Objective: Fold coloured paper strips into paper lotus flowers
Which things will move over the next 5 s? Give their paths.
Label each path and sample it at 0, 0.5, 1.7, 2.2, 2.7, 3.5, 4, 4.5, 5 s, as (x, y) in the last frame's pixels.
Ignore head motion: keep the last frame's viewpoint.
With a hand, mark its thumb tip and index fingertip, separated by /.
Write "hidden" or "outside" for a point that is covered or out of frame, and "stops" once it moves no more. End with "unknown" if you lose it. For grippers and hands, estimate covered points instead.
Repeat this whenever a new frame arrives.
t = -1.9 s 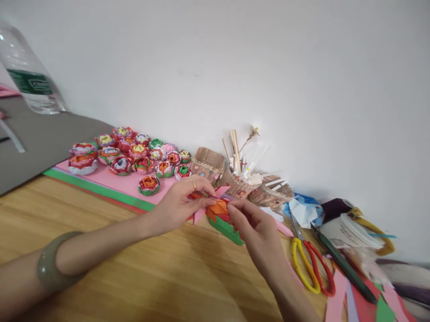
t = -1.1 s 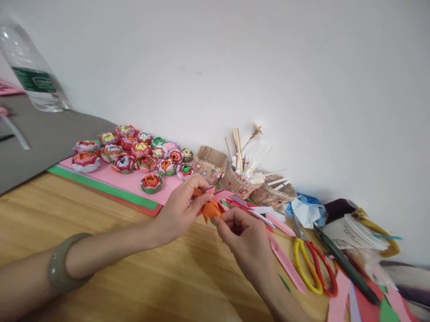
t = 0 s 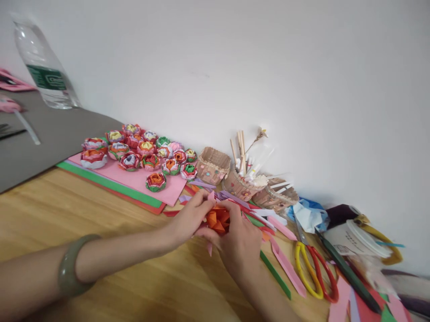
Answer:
orange and pink paper lotus: (217, 219) (228, 213) (229, 206) (228, 203) (225, 212) (228, 216) (222, 219) (221, 215) (226, 213)
left hand: (217, 196)/(213, 203) (225, 211)/(223, 202) (224, 209)/(221, 202) (222, 198)/(222, 189) (223, 205)/(229, 195) (230, 213)/(228, 215) (228, 207)/(223, 211) (225, 199)/(227, 198) (223, 205)/(226, 207)
right hand: (199, 221)/(215, 206) (226, 208)/(227, 211) (223, 216)/(232, 194) (229, 214)/(227, 212) (228, 211)/(226, 204) (224, 216)/(221, 220) (224, 215)/(218, 219) (234, 208)/(227, 197) (232, 211)/(226, 205)

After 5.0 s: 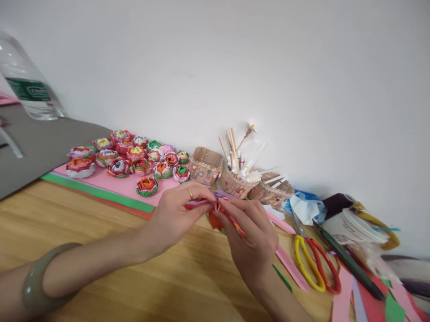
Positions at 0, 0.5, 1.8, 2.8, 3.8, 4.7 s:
orange and pink paper lotus: (216, 211) (216, 215) (221, 213) (213, 232) (211, 227) (218, 217)
left hand: (213, 203)/(216, 205) (211, 204)/(217, 209) (207, 208)/(217, 221) (220, 215)/(215, 214) (214, 215)/(212, 211) (215, 207)/(218, 207)
right hand: (222, 208)/(216, 202) (221, 213)/(218, 210) (224, 223)/(225, 229) (218, 212)/(221, 218) (216, 215)/(217, 221) (229, 210)/(222, 211)

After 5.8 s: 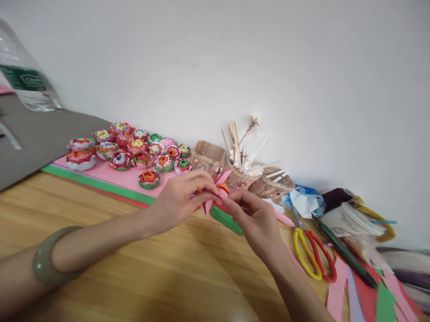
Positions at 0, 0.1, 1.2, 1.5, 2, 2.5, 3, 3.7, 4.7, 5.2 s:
orange and pink paper lotus: (221, 193) (221, 193) (217, 190) (223, 203) (221, 205) (222, 206) (219, 222) (213, 214) (220, 193) (217, 193)
left hand: (215, 192)/(221, 197) (215, 191)/(219, 197) (210, 180)/(209, 180) (217, 193)/(212, 192) (220, 198)/(220, 198) (219, 199)/(218, 203) (220, 208)/(217, 207) (215, 200)/(213, 208) (215, 192)/(217, 194) (211, 185)/(207, 189)
right hand: (223, 197)/(224, 209) (223, 196)/(225, 209) (233, 197)/(236, 214) (239, 190)/(234, 189) (229, 201)/(225, 198) (229, 204)/(226, 200) (222, 205)/(224, 211) (224, 206)/(219, 207) (233, 194)/(229, 205) (220, 200)/(228, 219)

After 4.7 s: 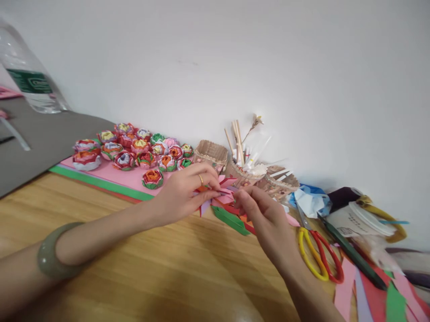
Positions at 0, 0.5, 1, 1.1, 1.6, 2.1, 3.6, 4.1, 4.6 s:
orange and pink paper lotus: (224, 192) (221, 192) (217, 191) (218, 191) (223, 201) (224, 205) (223, 204) (222, 206) (221, 211)
left hand: (220, 191)/(222, 194) (215, 184)/(211, 189) (211, 179)/(207, 183) (212, 178)/(206, 182) (221, 184)/(214, 188) (227, 199)/(225, 195) (221, 201)/(222, 208) (217, 200)/(218, 207) (226, 201)/(218, 202)
right hand: (237, 193)/(233, 204) (225, 200)/(232, 218) (223, 203)/(226, 219) (225, 204)/(229, 220) (236, 194)/(233, 188) (234, 202)/(226, 194) (232, 204)/(228, 202) (234, 205)/(227, 199) (229, 205)/(228, 208)

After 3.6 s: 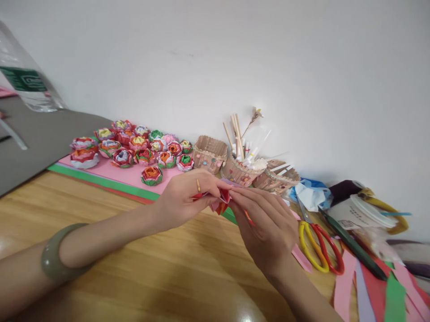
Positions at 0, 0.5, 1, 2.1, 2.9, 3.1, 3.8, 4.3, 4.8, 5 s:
orange and pink paper lotus: (222, 199) (222, 200) (220, 205) (219, 210) (222, 208) (224, 191) (220, 192) (219, 188) (222, 201) (223, 208)
left hand: (220, 195)/(221, 202) (217, 195)/(218, 202) (226, 195)/(218, 197) (220, 199)/(219, 201) (222, 192)/(227, 191) (221, 187)/(223, 188) (215, 184)/(212, 190) (213, 175)/(207, 180) (220, 185)/(217, 189) (222, 197)/(220, 192)
right hand: (232, 198)/(227, 196) (234, 199)/(227, 194) (229, 200)/(228, 203) (232, 199)/(227, 202) (232, 199)/(227, 201) (238, 192)/(234, 192) (223, 194)/(226, 209) (227, 206)/(235, 222) (231, 188)/(226, 185) (228, 194)/(223, 191)

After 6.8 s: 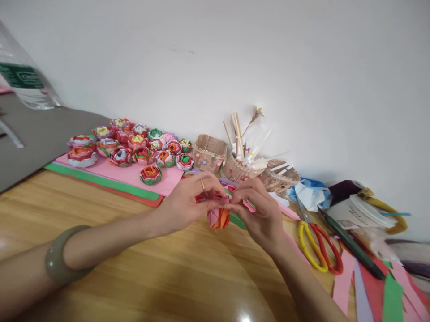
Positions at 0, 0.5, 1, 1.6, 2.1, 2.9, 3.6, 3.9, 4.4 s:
orange and pink paper lotus: (219, 212) (217, 215) (213, 217) (211, 216) (210, 215) (219, 195) (217, 194) (216, 194) (209, 203)
left hand: (226, 202)/(226, 201) (222, 207)/(218, 202) (216, 204)/(216, 202) (215, 206)/(212, 204) (211, 203)/(209, 206) (217, 189)/(216, 190) (209, 184)/(210, 189) (209, 182)/(209, 187) (209, 182)/(206, 188)
right hand: (226, 201)/(232, 208) (221, 203)/(229, 210) (220, 203)/(217, 205) (217, 204)/(214, 208) (218, 206)/(216, 211) (228, 193)/(225, 198) (223, 195)/(225, 210) (226, 194)/(230, 211) (230, 187)/(224, 194)

